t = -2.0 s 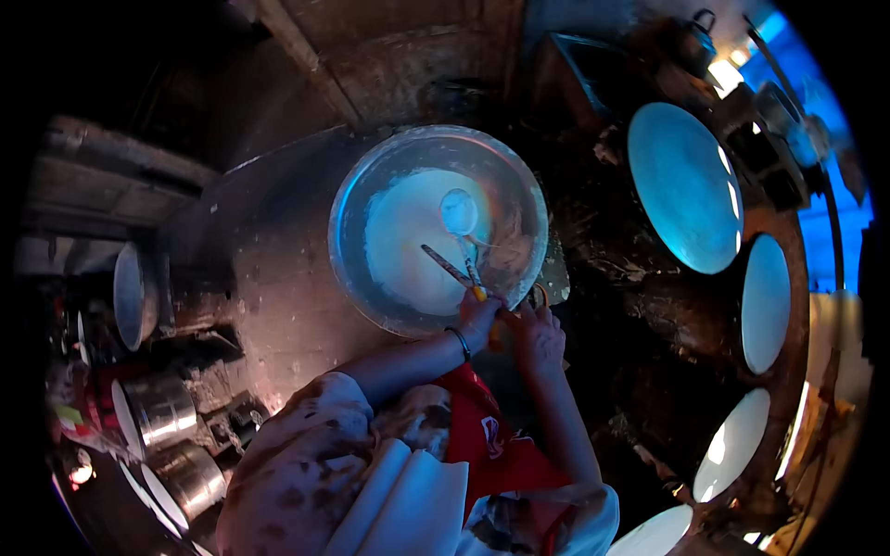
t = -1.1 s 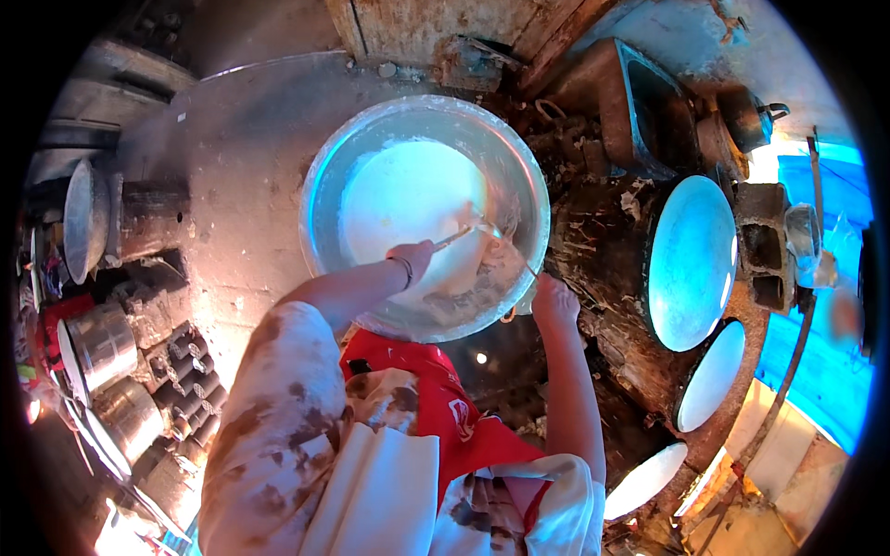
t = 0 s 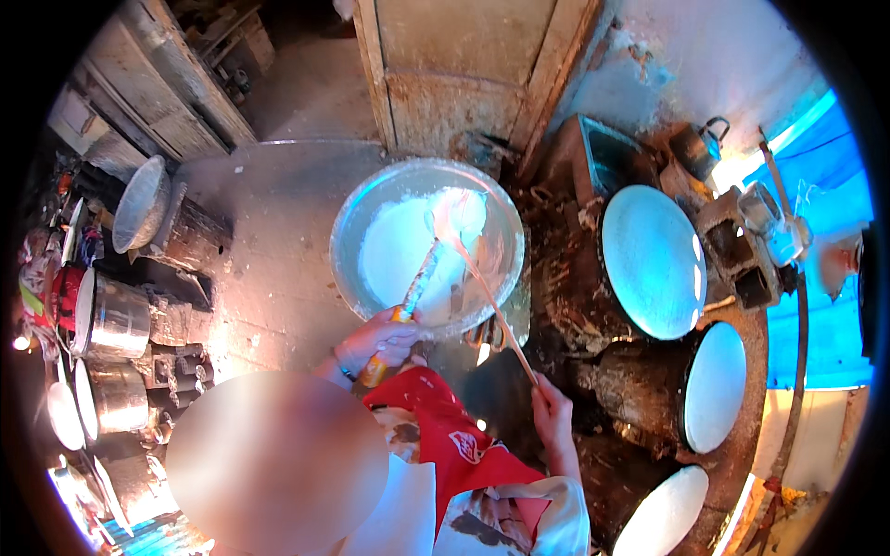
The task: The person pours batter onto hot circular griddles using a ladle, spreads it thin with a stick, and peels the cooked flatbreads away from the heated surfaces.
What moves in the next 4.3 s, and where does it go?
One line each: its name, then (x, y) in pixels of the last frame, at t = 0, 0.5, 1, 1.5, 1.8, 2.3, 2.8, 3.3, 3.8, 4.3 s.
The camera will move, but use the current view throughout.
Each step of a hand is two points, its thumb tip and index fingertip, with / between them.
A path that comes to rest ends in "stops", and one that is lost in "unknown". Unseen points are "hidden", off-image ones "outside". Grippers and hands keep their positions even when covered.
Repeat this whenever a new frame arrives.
metal ladle with yellow handle: (419, 285) (401, 247) (595, 208) (685, 303) (684, 272) (685, 251) (637, 214) (594, 175) (519, 33) (599, 161)
long flat wooden spreading stick: (502, 322) (476, 267) (626, 278) (662, 345) (658, 326) (646, 316) (673, 311) (665, 282) (655, 277) (694, 300)
left hand: (413, 327)/(420, 322) (398, 274)/(409, 276) (572, 237)/(586, 241) (671, 322)/(678, 304) (655, 279)/(670, 273) (660, 255)/(672, 249) (619, 241)/(625, 228) (584, 227)/(584, 213) (565, 71)/(554, 47) (611, 214)/(608, 201)
right hand: (534, 391)/(536, 377) (513, 335)/(514, 317) (603, 343)/(616, 335) (637, 366)/(637, 364) (649, 340)/(646, 339) (649, 319)/(646, 319) (667, 307)/(663, 306) (665, 297)/(663, 299) (662, 305)/(661, 308) (687, 315)/(688, 316)

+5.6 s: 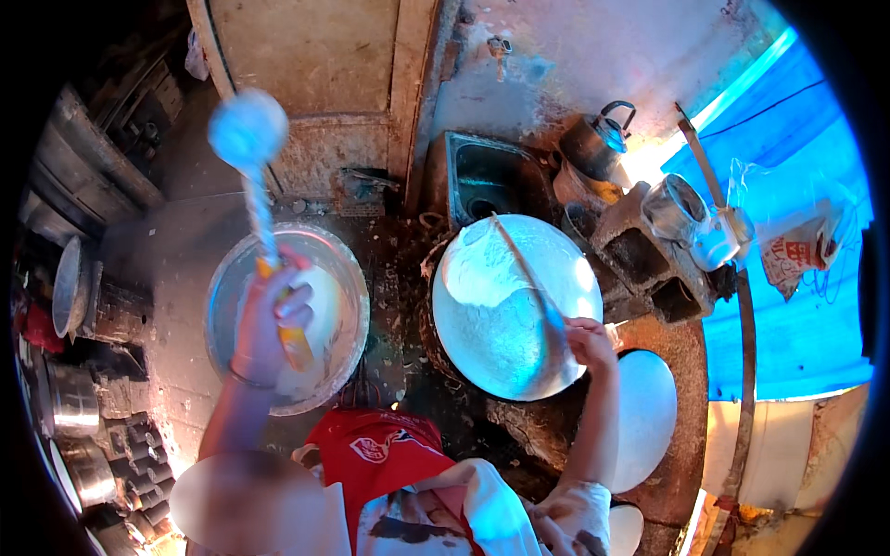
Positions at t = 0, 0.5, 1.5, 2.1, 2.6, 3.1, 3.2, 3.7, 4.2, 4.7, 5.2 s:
metal ladle with yellow handle: (260, 220) (380, 269) (270, 330) (283, 339) (308, 341) (432, 346) (417, 347) (349, 344) (446, 330) (466, 335) (434, 305)
long flat wooden spreading stick: (542, 292) (504, 306) (431, 370) (474, 407) (475, 420) (563, 383) (533, 407) (502, 383) (508, 392) (550, 393) (548, 323)
left hand: (287, 269)/(288, 253) (387, 338)/(386, 326) (281, 373)/(280, 360) (291, 376)/(291, 367) (313, 376)/(312, 366) (385, 400)/(391, 388) (379, 401)/(385, 392) (340, 379)/(342, 378) (409, 382)/(417, 366) (470, 376)/(465, 369) (434, 346)/(437, 344)
right hand: (571, 342)/(568, 340) (551, 344)/(549, 342) (418, 378)/(413, 377) (452, 416)/(442, 420) (468, 449)/(469, 440) (557, 394)/(554, 385) (531, 405)/(533, 392) (497, 395)/(497, 388) (502, 428)/(499, 425) (536, 397)/(528, 406) (502, 399)/(512, 385)

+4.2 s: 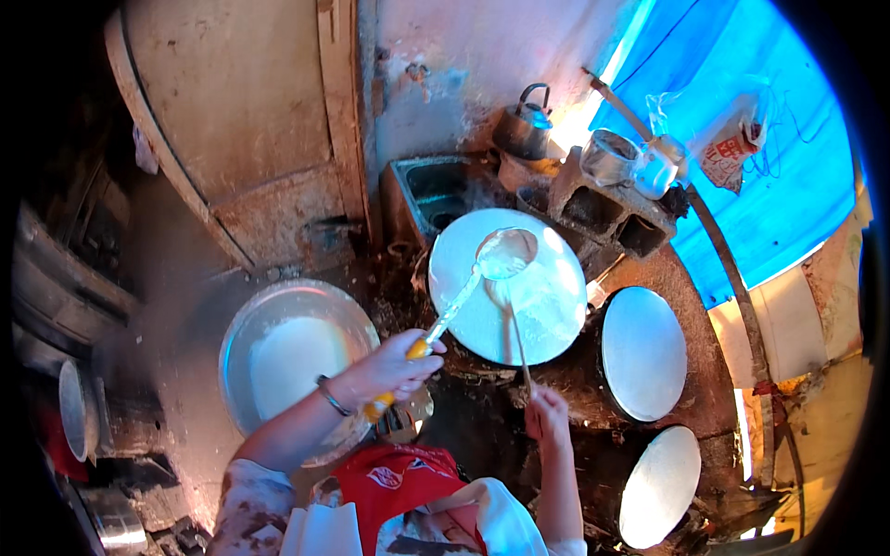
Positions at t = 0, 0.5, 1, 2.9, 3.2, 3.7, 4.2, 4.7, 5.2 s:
metal ladle with yellow handle: (453, 311) (469, 318) (437, 294) (310, 359) (313, 368) (303, 362) (350, 312) (518, 246) (487, 244)
long flat wooden spreading stick: (523, 359) (559, 346) (532, 283) (478, 279) (470, 239) (462, 364) (537, 365) (558, 307) (548, 290)
left hand: (439, 365)/(440, 352) (485, 352)/(479, 347) (448, 328)/(450, 324) (321, 386)/(323, 377) (326, 396)/(331, 386) (312, 388)/(318, 378) (348, 344)/(358, 339) (508, 272)/(503, 259) (496, 276)/(489, 270)
right hand: (531, 392)/(527, 391) (548, 353)/(544, 364) (520, 360)/(524, 346) (500, 307)/(500, 301) (490, 256)/(486, 248) (501, 382)/(494, 370) (530, 392)/(525, 383) (560, 323)/(556, 313) (551, 303)/(541, 296)

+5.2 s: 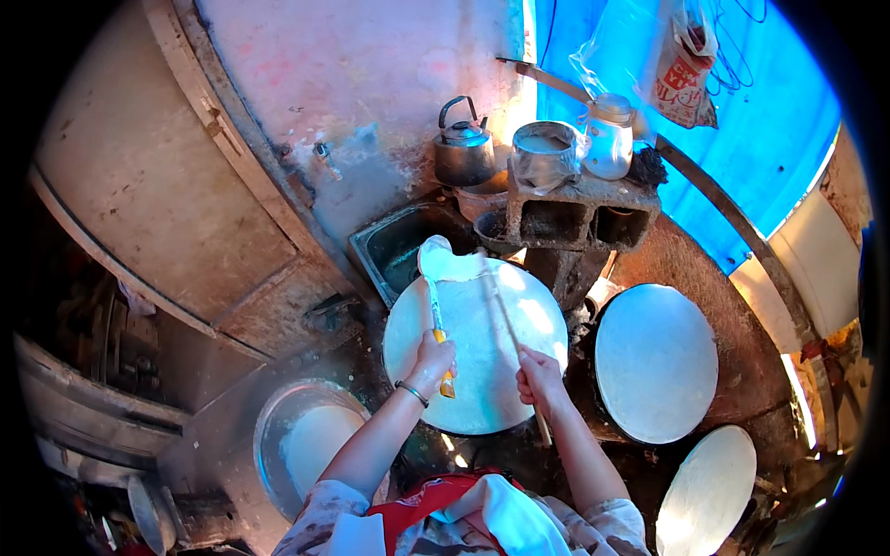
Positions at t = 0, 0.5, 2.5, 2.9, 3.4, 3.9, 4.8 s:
metal ladle with yellow handle: (437, 311) (384, 311) (615, 528) (607, 522) (559, 519) (573, 522) (577, 539)
long flat wooden spreading stick: (515, 342) (516, 314) (692, 532) (628, 555) (606, 545) (645, 520) (653, 545)
left hand: (454, 343)/(449, 336) (392, 331)/(395, 329) (591, 542)/(608, 544) (582, 535)/(597, 540) (533, 531)/(546, 537) (546, 536)/(560, 541) (552, 555)/outside
right hand: (518, 357)/(510, 349) (515, 345)/(513, 333) (680, 545)/(683, 540) outside outside (633, 533)/(646, 524) outside/(650, 552)

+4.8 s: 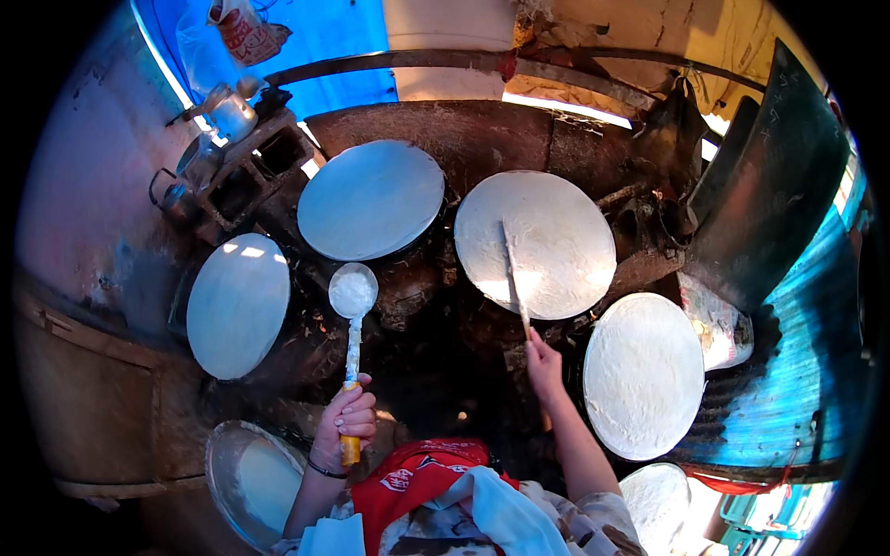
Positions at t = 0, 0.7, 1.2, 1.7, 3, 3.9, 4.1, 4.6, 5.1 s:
metal ladle with yellow handle: (353, 356) (339, 356) (324, 351) (338, 341) (375, 339) (381, 340) (387, 343) (352, 360) (307, 377)
long flat wooden spreading stick: (524, 317) (481, 275) (524, 293) (523, 280) (584, 301) (538, 291) (532, 303) (472, 342) (468, 316)
left hand: (356, 388)/(365, 378) (338, 391)/(350, 381) (326, 380)/(334, 371) (341, 370)/(349, 363) (370, 371)/(384, 363) (382, 369)/(392, 361) (389, 371)/(402, 363) (358, 394)/(368, 383) (314, 413)/(320, 403)
right hand: (531, 340)/(533, 325) (477, 286)/(474, 282) (521, 310)/(526, 301) (534, 316)/(536, 298) (580, 325)/(572, 326) (542, 315)/(550, 299) (542, 338)/(547, 318) (477, 358)/(473, 349) (471, 353)/(472, 321)

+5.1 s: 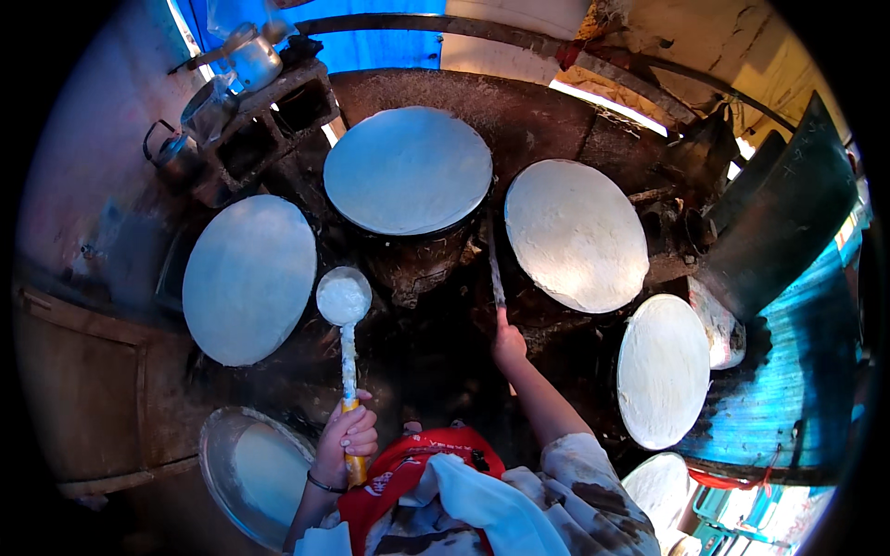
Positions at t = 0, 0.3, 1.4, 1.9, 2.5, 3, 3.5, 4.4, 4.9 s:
metal ladle with yellow handle: (349, 367) (357, 324) (609, 416) (596, 414) (607, 405) (657, 496) (651, 535) (328, 503) (288, 465)
long flat wooden spreading stick: (499, 299) (504, 389) (619, 512) (632, 451) outside outside outside (537, 493) (348, 442)
thin round flatbread: (656, 495) (656, 495) (656, 495) (656, 495) (664, 541) outside outside hidden hidden
left hand: (358, 408)/(365, 397) (356, 367)/(367, 356) (581, 421)/(601, 437) (569, 430)/(589, 435) (578, 415)/(596, 427) (640, 494)/(649, 508) (638, 535)/(643, 545) (339, 512)/(348, 516) (300, 498)/(298, 492)
right hand: (499, 337)/(503, 304) (510, 428)/(509, 401) (582, 528)/(577, 534) (610, 478)/(615, 481) outside outside outside (530, 531)/(532, 516) (391, 484)/(380, 470)

